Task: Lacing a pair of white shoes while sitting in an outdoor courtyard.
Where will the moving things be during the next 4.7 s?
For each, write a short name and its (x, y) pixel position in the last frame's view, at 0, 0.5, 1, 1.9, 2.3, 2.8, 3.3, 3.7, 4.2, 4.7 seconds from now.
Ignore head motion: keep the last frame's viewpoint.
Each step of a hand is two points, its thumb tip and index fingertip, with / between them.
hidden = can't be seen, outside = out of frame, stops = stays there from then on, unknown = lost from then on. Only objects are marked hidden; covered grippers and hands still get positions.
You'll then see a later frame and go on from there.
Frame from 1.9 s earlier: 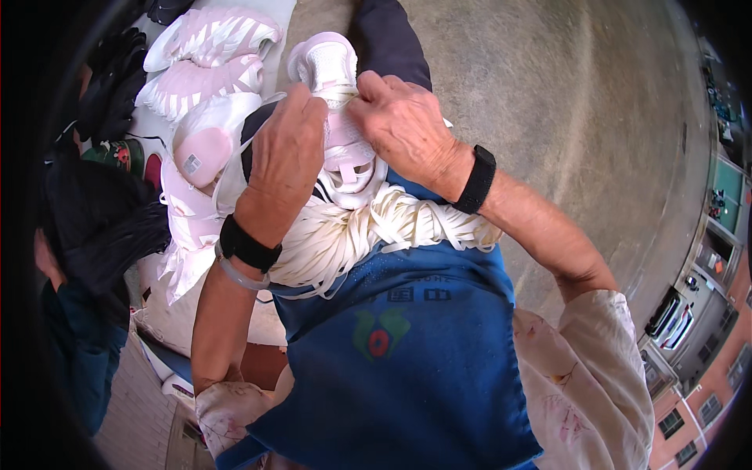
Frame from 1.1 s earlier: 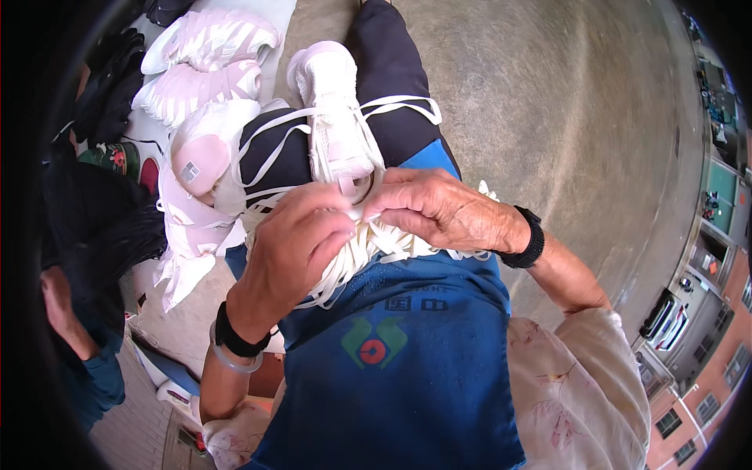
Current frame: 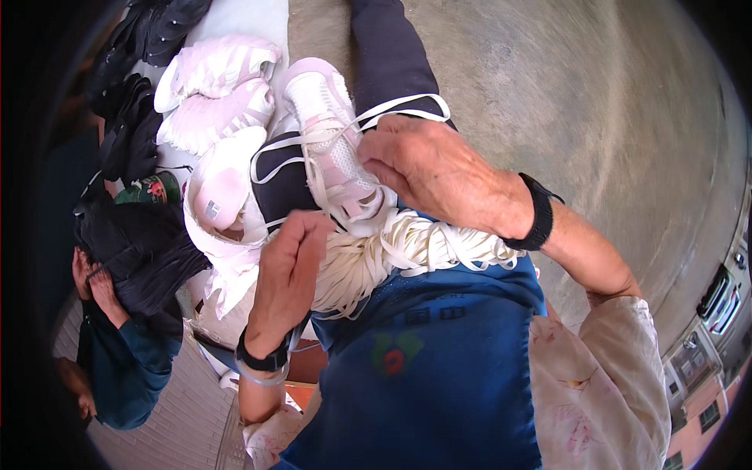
white and pink sneaker: (333, 146) (330, 146) (336, 147) (336, 151) (336, 151) (333, 153) (333, 154) (333, 154) (321, 165) (324, 155)
white shoelace: (323, 135) (320, 133) (321, 132) (317, 134) (317, 134) (315, 135) (313, 137) (315, 136) (297, 149) (308, 143)
left hand: (323, 236)/(325, 232) (316, 184)/(307, 171) (319, 172)/(312, 160) (320, 171)/(313, 155) (316, 172)/(309, 158) (318, 171)/(315, 153) (317, 168)/(316, 150) (319, 170)/(317, 157) (253, 189)/(255, 184) (278, 191)/(303, 208)
right hand: (377, 170)/(377, 164) (357, 157)/(362, 151) (361, 148)/(363, 146) (348, 150)/(346, 147) (344, 153)/(342, 159) (345, 152)/(340, 143) (339, 154)/(336, 142) (344, 153)/(340, 138) (330, 156)/(316, 141) (287, 303)/(281, 301)

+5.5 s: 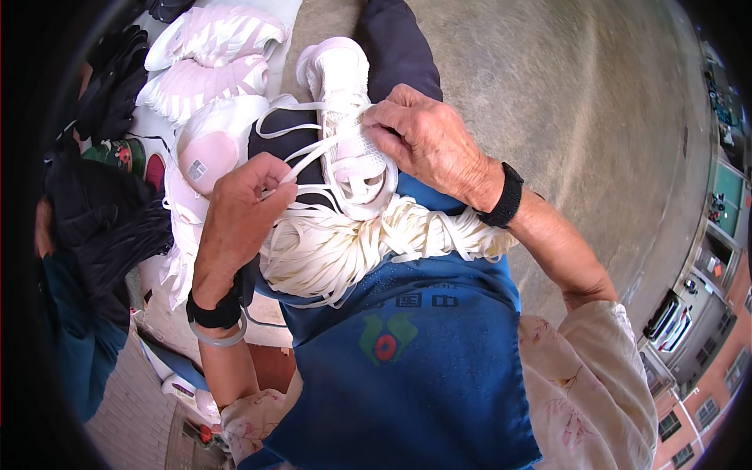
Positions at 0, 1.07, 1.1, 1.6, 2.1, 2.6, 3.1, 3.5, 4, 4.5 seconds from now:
white shoelace: (341, 119) (315, 133) (318, 135) (330, 138) (350, 126) (362, 125) (349, 112) (351, 117) (347, 117) (343, 118)
left hand: (290, 188)/(287, 188) (286, 226)/(275, 225) (279, 224)/(268, 224) (219, 207)/(229, 215) (317, 154)/(301, 163) (152, 278)/(161, 303) (211, 281)/(202, 298) (172, 270)/(200, 279) (97, 332)/(99, 322) (322, 121)/(317, 115)
right hand: (379, 133)/(373, 120) (329, 154)/(325, 149) (342, 146)/(336, 141) (728, 190)/(719, 193) (706, 124)/(691, 99) (655, 90)/(632, 64) (370, 122)/(365, 111) (377, 129)/(379, 114) (391, 132)/(396, 134) (378, 153)/(362, 127)

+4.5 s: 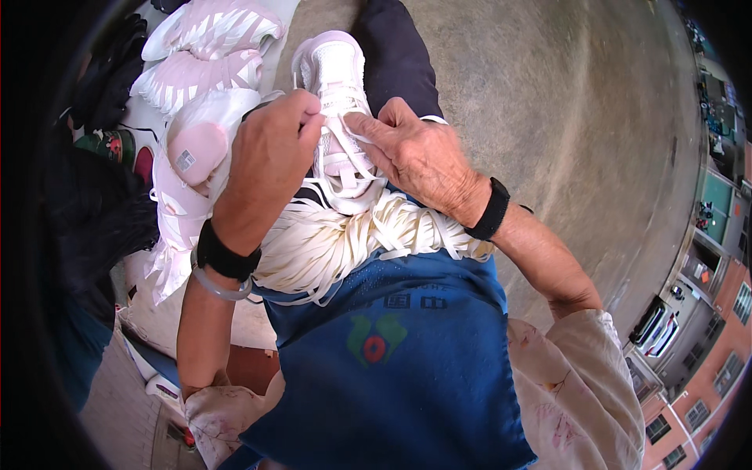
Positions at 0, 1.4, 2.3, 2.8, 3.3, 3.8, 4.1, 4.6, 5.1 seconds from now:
white shoelace: (340, 113) (339, 110) (341, 115) (340, 114) (341, 121) (336, 120) (326, 129) (364, 114) (329, 131)
left hand: (318, 114)/(313, 107) (316, 107)/(311, 121) (316, 120)/(312, 132) (315, 129)/(310, 141) (326, 116)/(319, 134) (326, 200)/(330, 183) (228, 221)/(226, 221) (318, 150)/(342, 147) (196, 137)/(213, 127)
right hand: (372, 150)/(357, 122) (371, 152)/(352, 114) (368, 168)/(374, 146) (386, 168)/(387, 153) (400, 176)/(400, 177) (327, 228)/(297, 218) (424, 94)/(389, 137) (325, 126)/(299, 115) (367, 180)/(364, 159)

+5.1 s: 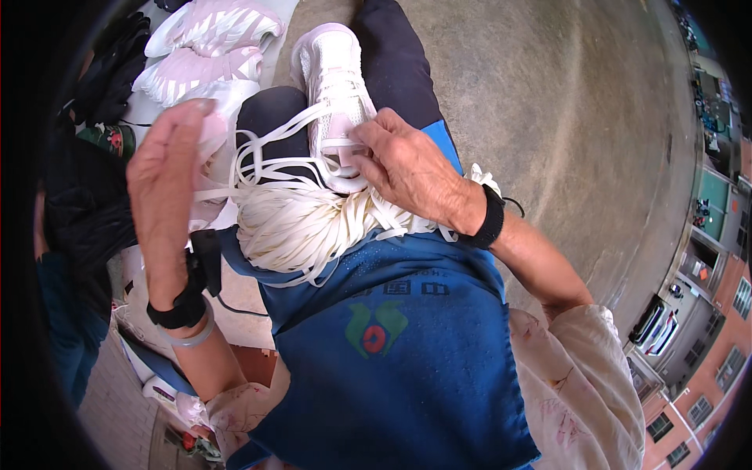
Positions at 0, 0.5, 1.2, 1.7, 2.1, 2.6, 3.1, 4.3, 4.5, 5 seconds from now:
white shoelace: (325, 110) (311, 113) (340, 90) (338, 96) (339, 93) (340, 95) (336, 99) (342, 94) stops
left hand: (200, 113)/(215, 106) (251, 133)/(259, 128) (324, 121)/(320, 120) (319, 128)/(316, 130) (327, 118)/(322, 110) (326, 122)/(320, 117) (300, 140)/(309, 130) (319, 117)/(317, 124) (320, 119)/(318, 125) (327, 111)/(320, 110)
right hand: (362, 162)/(359, 142) (363, 157)/(354, 169) (381, 130)/(367, 150) (377, 136)/(377, 169) (374, 136)/(372, 170) (374, 136)/(371, 169) (370, 137)/(368, 169) (372, 136)/(372, 169) stops

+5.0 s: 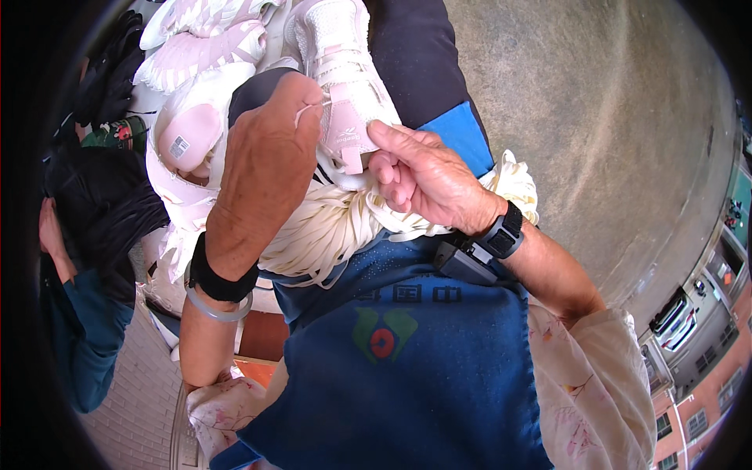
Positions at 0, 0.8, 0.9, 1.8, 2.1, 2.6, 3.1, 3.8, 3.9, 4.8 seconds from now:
white shoelace: (337, 76) (338, 79) (338, 78) (337, 82) (337, 82) (328, 82) (329, 90) (342, 88) stops
left hand: (317, 100)/(311, 98) (316, 105)/(315, 95) (318, 107)/(315, 95) (324, 101)/(314, 102) (323, 104)/(316, 99) (250, 102)/(261, 109) (247, 129)/(254, 133) (296, 120)/(282, 122) (285, 137)/(271, 143) (256, 135)/(254, 125)
right hand: (376, 121)/(380, 159) (378, 120)/(377, 159) (378, 120)/(377, 159) (368, 100)/(372, 94) (369, 102)/(370, 93) (402, 68)/(398, 73) (550, 11)/(533, 24) (525, 48)/(513, 49) (495, 49)/(486, 49) (424, 97)/(419, 92)

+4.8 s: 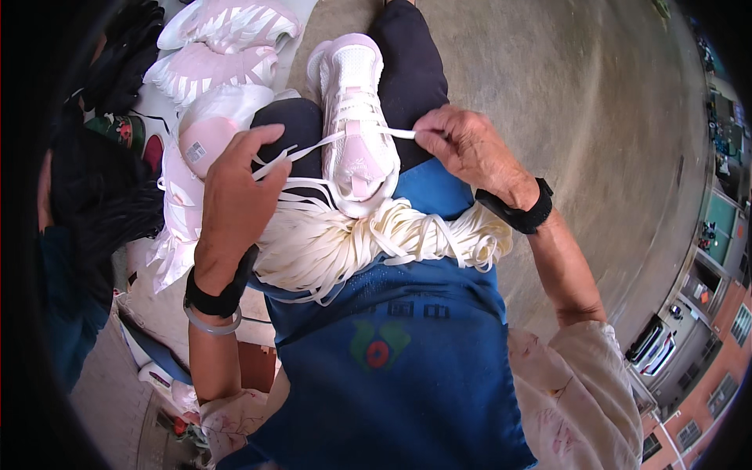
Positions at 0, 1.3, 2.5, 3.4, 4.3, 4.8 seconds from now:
white shoelace: (357, 127) (359, 124) (337, 110) (338, 121) (337, 118) (340, 128)
left hand: (280, 154)/(278, 144) (294, 146)/(293, 142) (303, 149)/(314, 158) (314, 132)/(318, 138) (322, 134)/(323, 137) (333, 161)/(323, 143)
right hand: (424, 141)/(420, 136) (442, 125)/(433, 116) (361, 154)/(352, 136) (351, 154)/(357, 145) (349, 152)/(352, 146) (374, 165)/(374, 156)

